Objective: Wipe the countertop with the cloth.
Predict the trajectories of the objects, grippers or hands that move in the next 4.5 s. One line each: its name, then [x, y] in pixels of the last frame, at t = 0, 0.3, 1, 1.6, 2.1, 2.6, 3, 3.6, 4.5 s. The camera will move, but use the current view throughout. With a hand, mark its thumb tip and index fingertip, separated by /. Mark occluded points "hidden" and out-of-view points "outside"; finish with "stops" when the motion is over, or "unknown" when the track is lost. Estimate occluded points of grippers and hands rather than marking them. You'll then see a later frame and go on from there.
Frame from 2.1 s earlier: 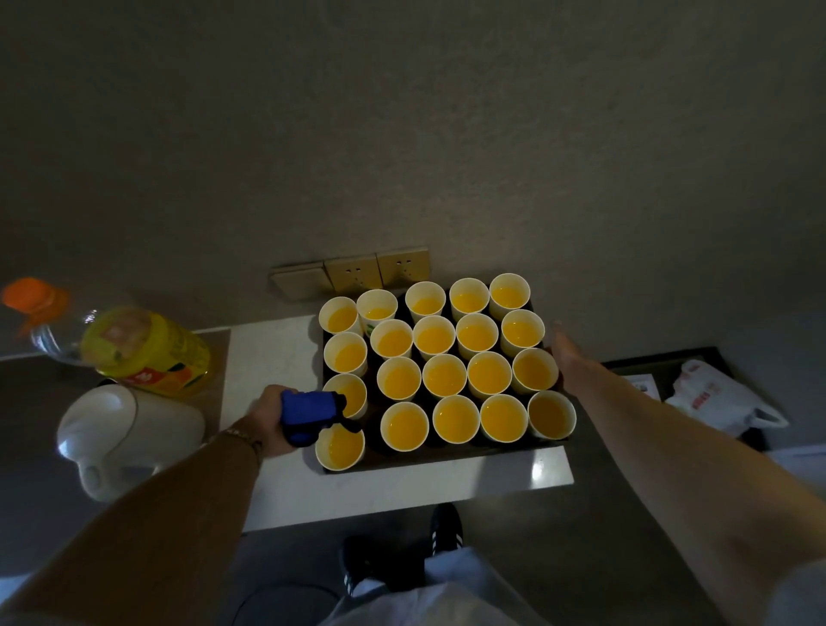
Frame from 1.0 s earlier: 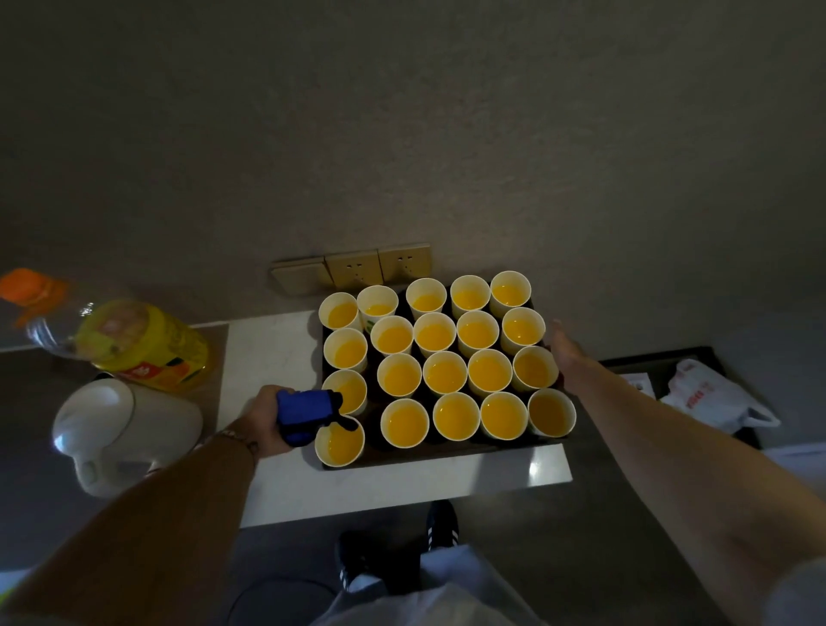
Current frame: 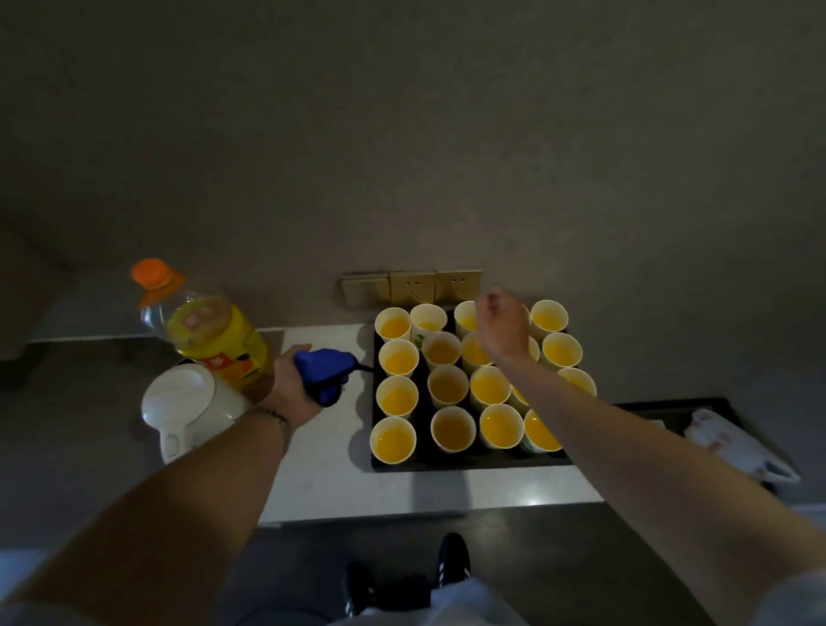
blue and black cloth: [324, 372] [333, 357] [303, 382] [298, 382] [306, 365] [312, 410] [316, 445] [319, 404] [322, 353]
left hand: [310, 351]/[339, 364] [316, 338]/[346, 345] [295, 378]/[307, 373] [269, 386]/[270, 375] [289, 374]/[281, 372] [277, 440]/[285, 440] [304, 463]/[309, 438] [322, 433]/[319, 393] [327, 368]/[324, 338]
right hand: [484, 297]/[477, 308] [352, 337]/[354, 319] [290, 394]/[302, 366] [318, 364]/[315, 365] [325, 336]/[316, 321] [320, 437]/[324, 440] [311, 461]/[317, 429] [310, 461]/[331, 401] [321, 370]/[335, 335]

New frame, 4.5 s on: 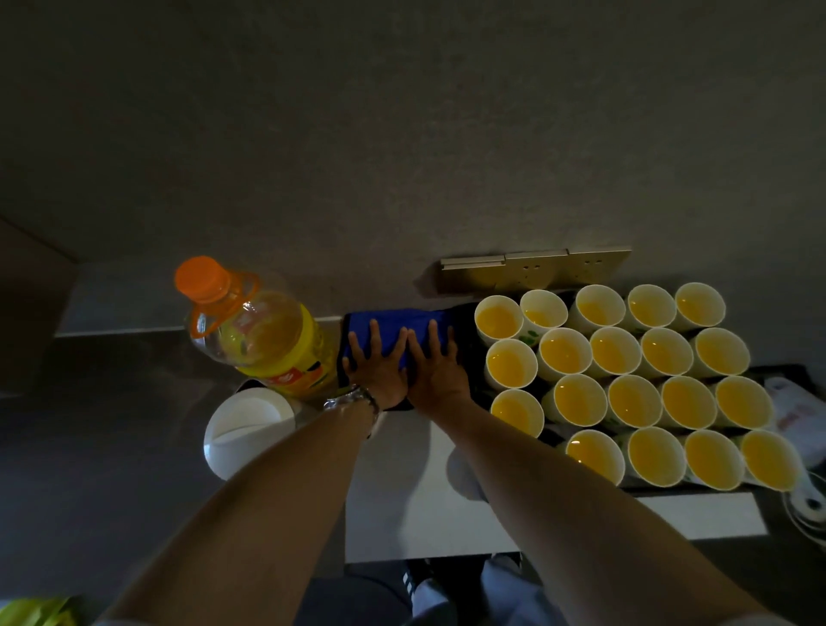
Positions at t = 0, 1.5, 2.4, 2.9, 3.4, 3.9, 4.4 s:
blue and black cloth: [400, 348] [413, 485] [373, 545] [338, 570] [266, 523] [287, 526] [367, 498]
white electric kettle: [258, 432] [258, 432] [258, 432] [266, 443] [269, 428] [311, 419] [404, 406]
left hand: [408, 368]/[400, 329] [414, 528]/[412, 476] [362, 486]/[369, 500] [329, 503]/[328, 492] [248, 477]/[243, 448] [297, 477]/[288, 438] [386, 471]/[370, 406]
right hand: [401, 369]/[413, 326] [417, 535]/[426, 481] [377, 483]/[365, 492] [250, 539]/[272, 503] [221, 527]/[264, 493] [287, 512]/[313, 487] [383, 486]/[404, 477]

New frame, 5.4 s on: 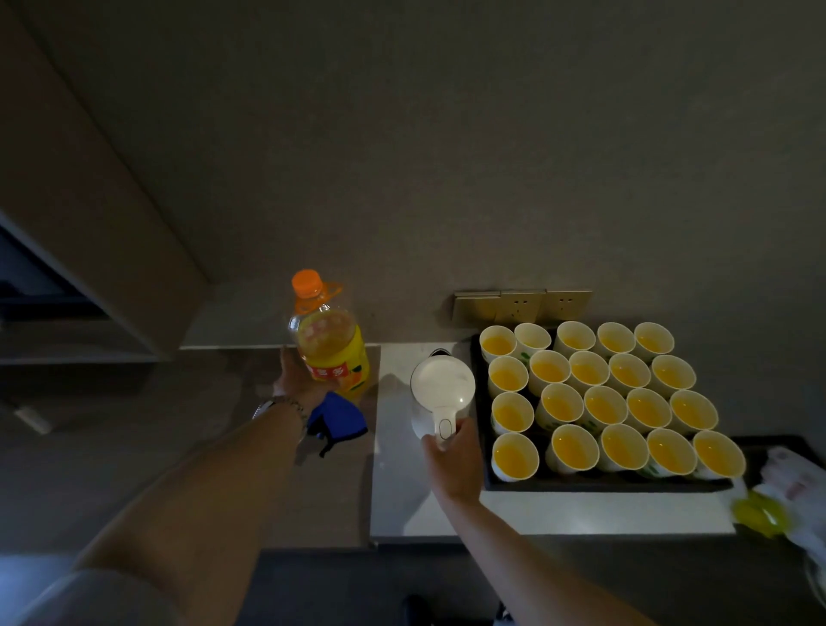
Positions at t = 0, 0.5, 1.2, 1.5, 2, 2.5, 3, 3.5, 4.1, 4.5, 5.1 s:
blue and black cloth: [336, 421] [338, 408] [379, 398] [386, 394] [397, 385] [401, 386] [385, 401] [368, 406] [425, 391] [467, 406] [497, 406]
white electric kettle: [441, 394] [442, 392] [443, 402] [443, 402] [444, 401] [450, 402] [452, 398] [454, 429] stops
orange juice bottle: [328, 337] [340, 334] [406, 323] [428, 321] [454, 317] [457, 318] [463, 313] stops
left hand: [351, 379]/[304, 353] [360, 371]/[334, 349] [411, 371]/[392, 332] [420, 374]/[415, 339] [431, 360]/[437, 336] [435, 366]/[437, 338] [408, 379]/[404, 380] [390, 369]/[387, 390] [412, 388]/[423, 382] [467, 375]/[477, 384] [432, 367]/[432, 367]
right hand: [424, 432]/[443, 431] [437, 433]/[459, 418] [457, 420]/[476, 395] [454, 415]/[475, 394] [443, 413]/[485, 381] [441, 417]/[489, 393] [424, 415]/[461, 387] [395, 411]/[397, 399] [462, 345]/[455, 361] [481, 405]/[494, 368] [576, 362]/[574, 342]

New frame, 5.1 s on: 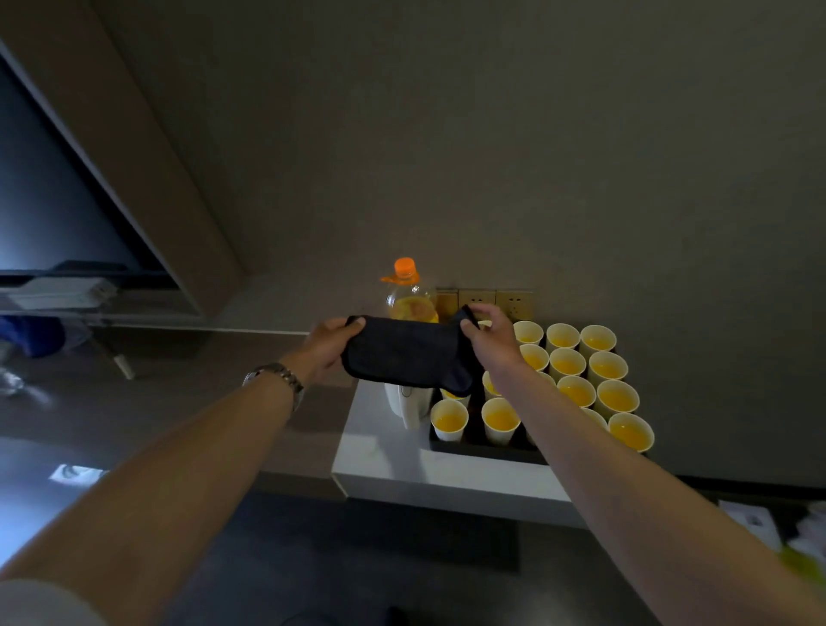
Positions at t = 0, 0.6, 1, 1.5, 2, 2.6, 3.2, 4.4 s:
blue and black cloth: [409, 352] [422, 331] [404, 324] [379, 352] [393, 337] [394, 326] [398, 334] [367, 412]
left hand: [364, 320]/[369, 324] [360, 325]/[355, 314] [372, 294]/[372, 281] [374, 305]/[386, 293] [376, 308]/[381, 339] [378, 302]/[374, 294] [377, 309]/[380, 308] [357, 407]/[362, 404]
right hand: [464, 320]/[468, 308] [480, 296]/[490, 287] [464, 325]/[457, 308] [379, 347]/[379, 330] [396, 299]/[403, 298] [418, 327]/[431, 296] [422, 315]/[423, 310] [384, 406]/[387, 385]

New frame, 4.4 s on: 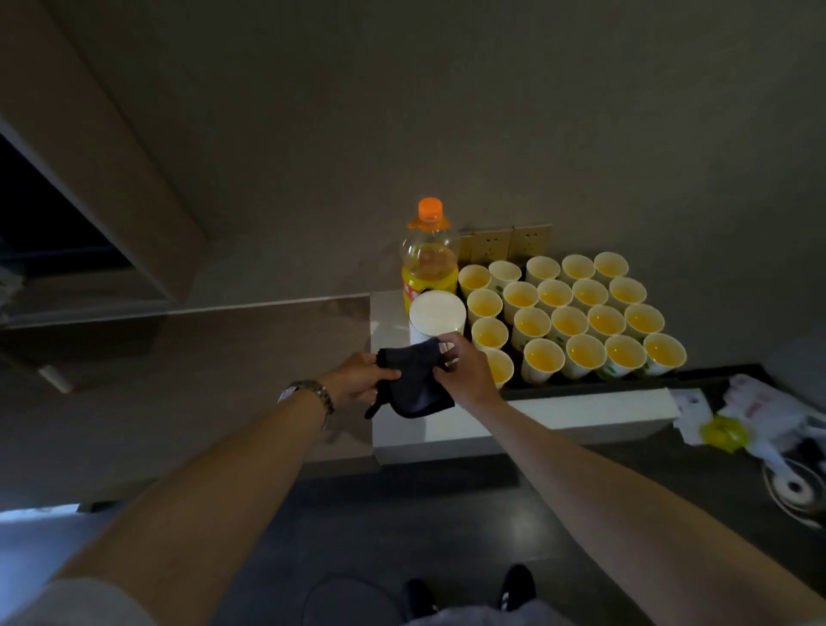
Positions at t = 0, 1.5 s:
blue and black cloth: [414, 379] [432, 401]
left hand: [400, 376]/[401, 372] [433, 423]/[447, 399]
right hand: [436, 370]/[435, 347] [444, 439]/[445, 397]

